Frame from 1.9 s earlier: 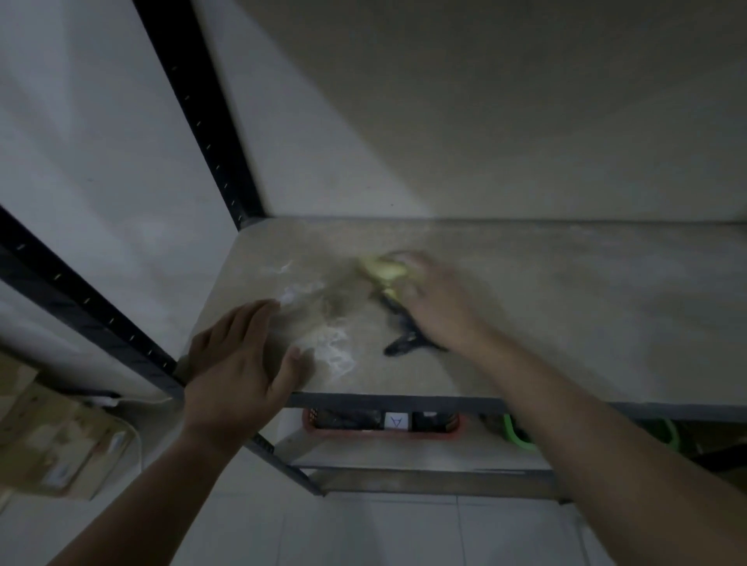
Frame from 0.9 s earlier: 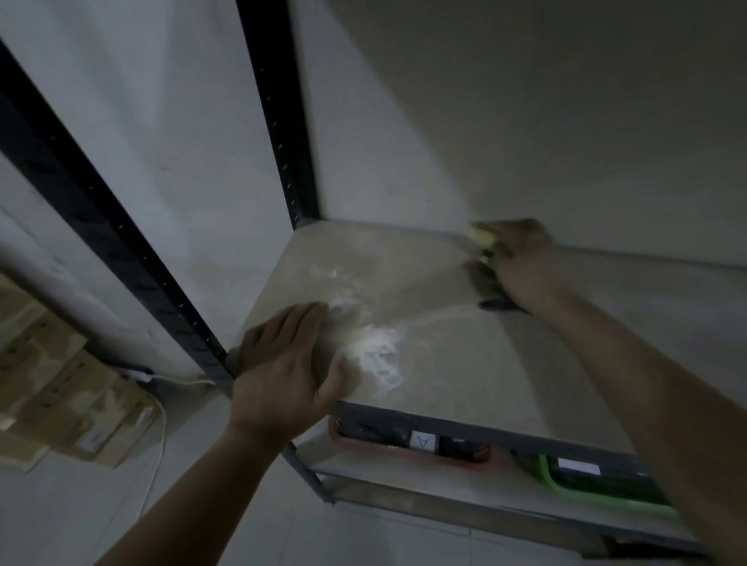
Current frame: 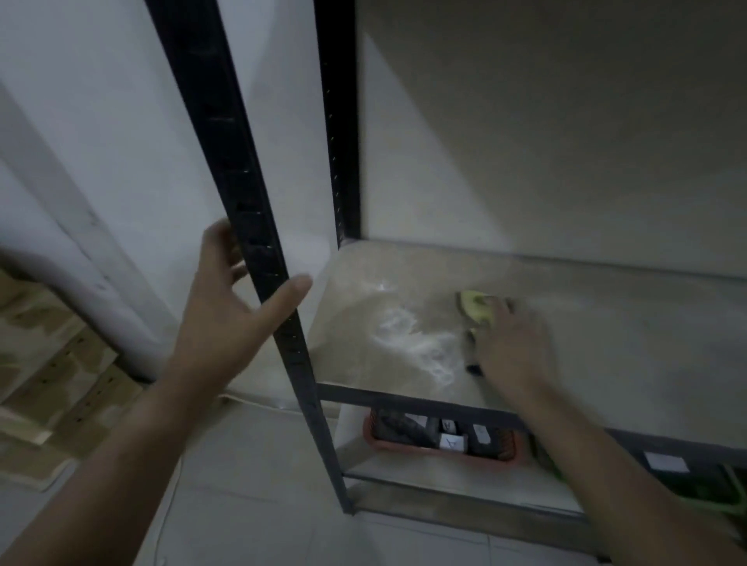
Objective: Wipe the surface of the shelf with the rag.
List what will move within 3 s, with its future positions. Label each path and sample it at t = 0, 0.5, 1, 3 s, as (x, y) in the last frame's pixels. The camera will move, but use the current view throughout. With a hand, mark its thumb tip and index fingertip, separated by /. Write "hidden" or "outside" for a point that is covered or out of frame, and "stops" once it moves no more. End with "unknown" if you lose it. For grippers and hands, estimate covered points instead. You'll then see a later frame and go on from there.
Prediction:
yellow rag with dark trim: (476, 317) (564, 344) (367, 322) (509, 301)
left hand: (306, 278)/(271, 231) (314, 241)/(296, 243) (312, 235)/(312, 200) (316, 237)/(315, 207)
right hand: (476, 326)/(491, 311) (562, 350)/(570, 329) (365, 325)/(375, 302) (520, 310)/(524, 292)

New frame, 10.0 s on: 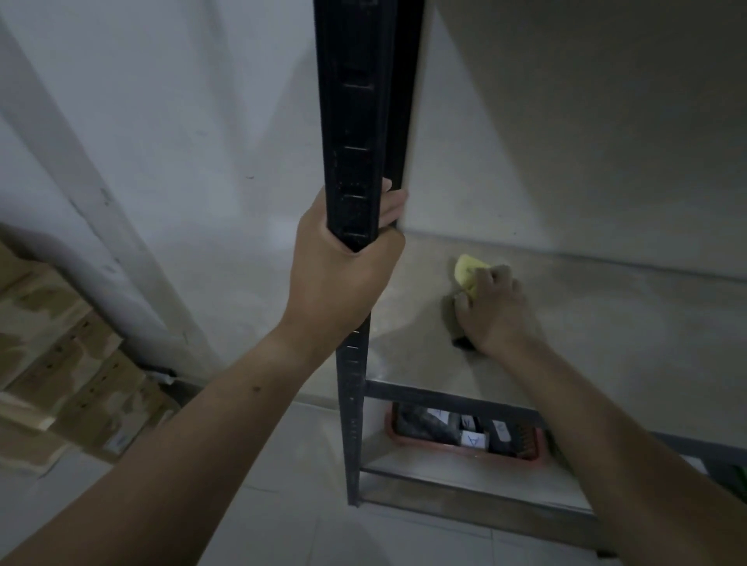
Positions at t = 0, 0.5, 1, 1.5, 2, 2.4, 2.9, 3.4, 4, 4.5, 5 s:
yellow rag with dark trim: (467, 289) (379, 315) (524, 261) (372, 280) (508, 258) (397, 296) (382, 351) (400, 384) (409, 285) (388, 337) (388, 376)
right hand: (462, 289)/(481, 277) (387, 281)/(373, 279) (517, 267)/(533, 251) (374, 282)/(361, 269) (512, 269)/(521, 257) (408, 294)/(400, 278) (374, 346)/(354, 339) (392, 391)/(390, 343) (419, 282)/(412, 264) (383, 343)/(366, 316) (387, 393)/(364, 342)

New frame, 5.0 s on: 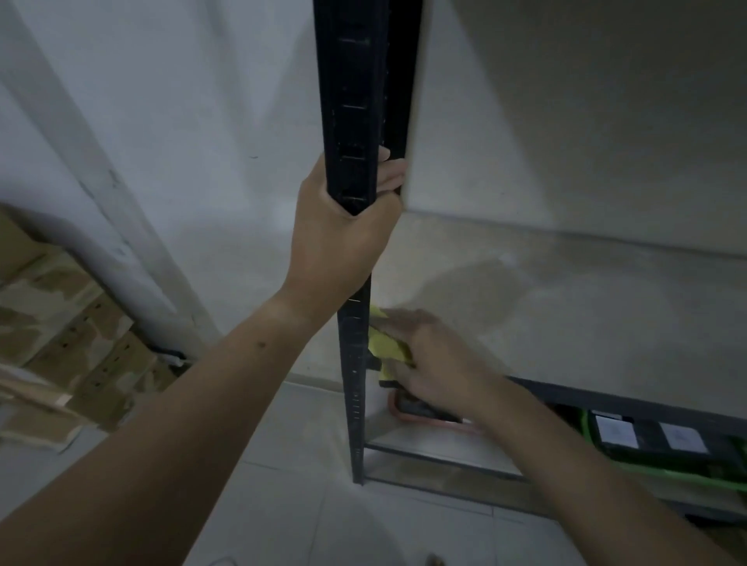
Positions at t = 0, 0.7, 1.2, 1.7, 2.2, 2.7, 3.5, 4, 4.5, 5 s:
yellow rag with dark trim: (389, 347) (374, 268) (526, 235) (409, 221) (408, 285) (477, 290) (586, 283) (363, 290) (641, 262) (456, 226)
right hand: (387, 363)/(365, 314) (375, 286)/(382, 256) (532, 239)/(538, 225) (399, 237)/(413, 212) (422, 302)/(412, 274) (478, 293)/(481, 263) (587, 285)/(604, 273) (362, 303)/(355, 280) (633, 267)/(651, 258) (443, 241)/(464, 221)

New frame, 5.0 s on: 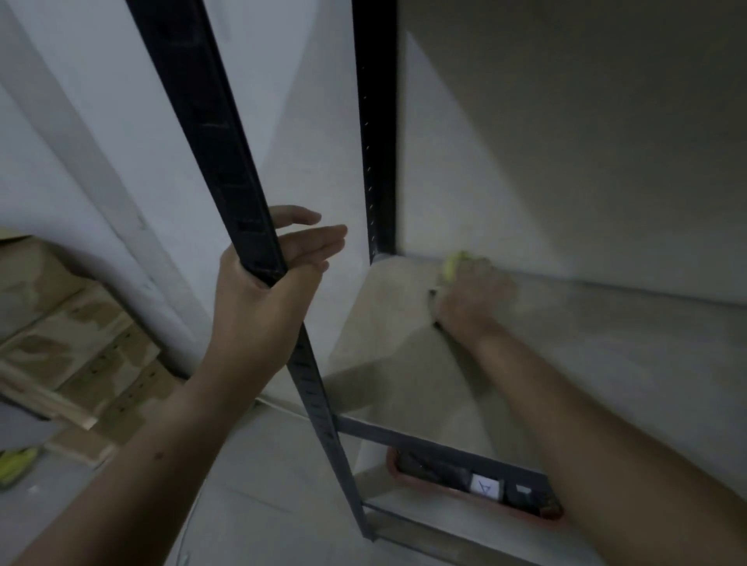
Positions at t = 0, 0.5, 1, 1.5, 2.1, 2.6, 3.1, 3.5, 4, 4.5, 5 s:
yellow rag with dark trim: (453, 274) (431, 279) (451, 358) (571, 347) (426, 313) (620, 351) (356, 402) (731, 385) (371, 391) (651, 327) (431, 272)
right hand: (438, 290)/(463, 269) (443, 280)/(437, 260) (448, 372)/(456, 338) (578, 350)/(572, 312) (422, 329)/(436, 300) (630, 348)/(630, 324) (366, 414)/(361, 389) (743, 391)/(746, 369) (371, 421)/(369, 378) (633, 332)/(644, 318) (420, 287)/(442, 269)

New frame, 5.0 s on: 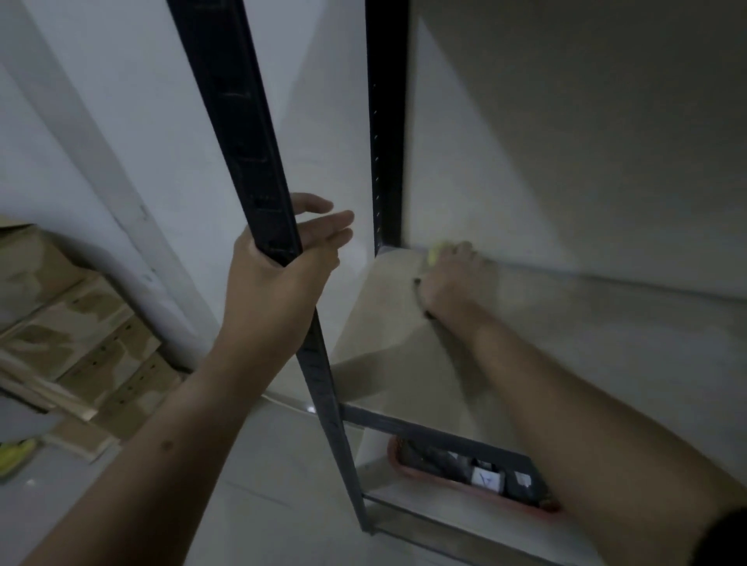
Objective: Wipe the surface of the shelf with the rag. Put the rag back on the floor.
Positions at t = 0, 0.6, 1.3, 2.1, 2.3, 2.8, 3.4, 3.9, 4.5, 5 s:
yellow rag with dark trim: (437, 264) (507, 284) (379, 365) (501, 514) outside hidden hidden outside outside outside
left hand: (319, 249)/(329, 215) (325, 251)/(334, 214) (324, 250)/(330, 216) (336, 314)/(295, 246) (366, 508)/(336, 447) unknown
right hand: (425, 278)/(447, 261) (516, 280)/(515, 259) (391, 375)/(380, 348) (516, 478)/(481, 453) outside unknown

